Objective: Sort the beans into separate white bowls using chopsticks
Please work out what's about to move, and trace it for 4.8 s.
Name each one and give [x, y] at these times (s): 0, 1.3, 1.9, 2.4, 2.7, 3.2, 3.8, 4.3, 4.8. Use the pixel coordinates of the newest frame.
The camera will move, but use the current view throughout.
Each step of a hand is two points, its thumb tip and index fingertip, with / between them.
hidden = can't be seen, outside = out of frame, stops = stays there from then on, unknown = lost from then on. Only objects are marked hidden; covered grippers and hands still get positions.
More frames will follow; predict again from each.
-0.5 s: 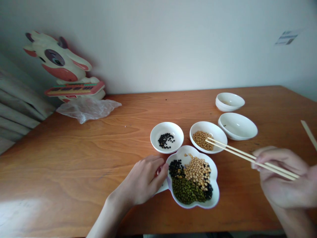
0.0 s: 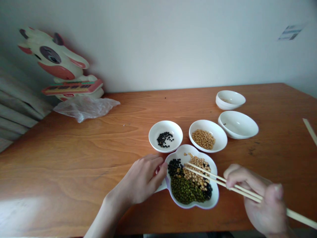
pair of wooden chopsticks: [250, 194] [254, 189] [253, 187] [254, 187] [254, 187] [253, 187] [269, 162] [250, 184] [246, 182]
yellow soybean: hidden hidden hidden hidden [185, 163] [186, 165] [206, 134] hidden hidden
right hand: [288, 192]/[231, 194] [277, 177]/[228, 187] [273, 174]/[229, 185] [273, 174]/[229, 185] [285, 179]/[230, 186] [276, 176]/[228, 188] outside/[264, 161] [271, 171]/[223, 181] [266, 169]/[225, 181]

